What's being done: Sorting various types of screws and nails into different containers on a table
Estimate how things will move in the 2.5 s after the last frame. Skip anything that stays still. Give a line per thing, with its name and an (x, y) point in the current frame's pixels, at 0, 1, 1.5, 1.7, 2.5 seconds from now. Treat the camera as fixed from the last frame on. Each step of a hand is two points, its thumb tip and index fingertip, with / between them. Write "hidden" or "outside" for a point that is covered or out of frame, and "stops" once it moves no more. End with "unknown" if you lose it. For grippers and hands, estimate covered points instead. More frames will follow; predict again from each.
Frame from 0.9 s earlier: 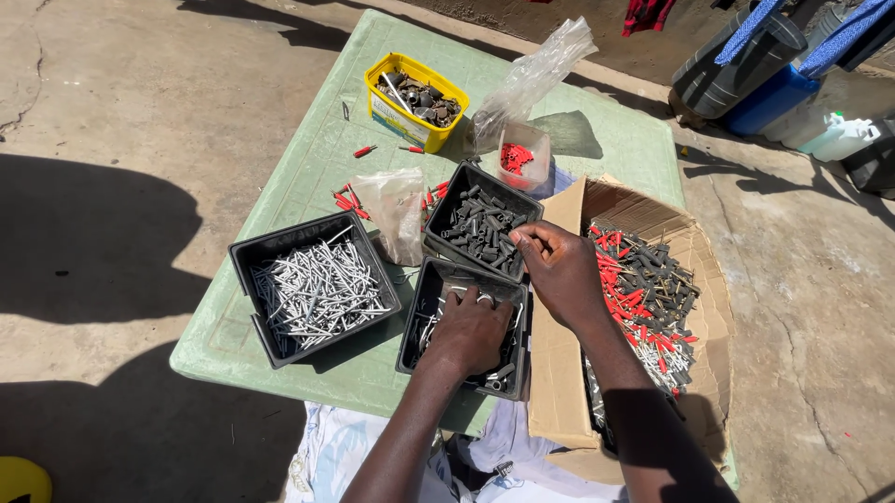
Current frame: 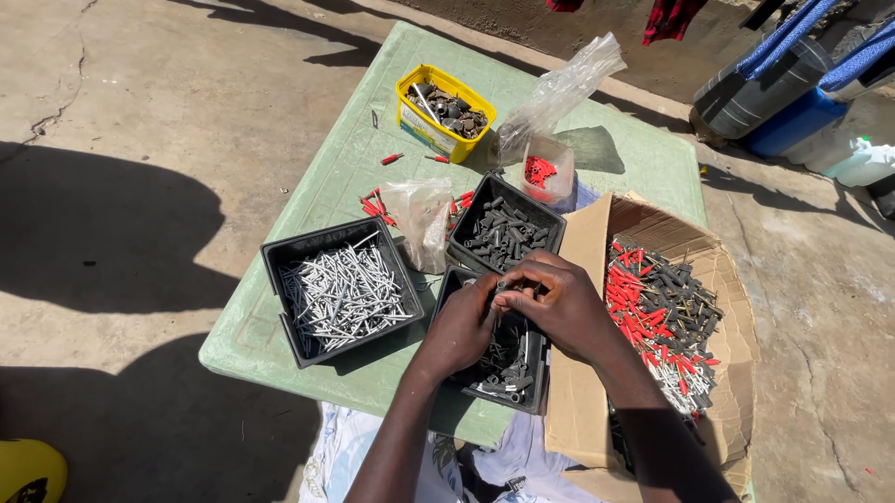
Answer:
silver nail: hidden (484, 346) (461, 337) (452, 334) hidden
left hand: (503, 303)/(510, 286) (480, 265)/(498, 282) (482, 263)/(494, 283) (436, 252)/(453, 270) (437, 250)/(450, 258)
right hand: (501, 293)/(501, 281) (507, 281)/(504, 284) (498, 288)/(511, 307) (534, 280)/(542, 309) (512, 292)/(523, 321)

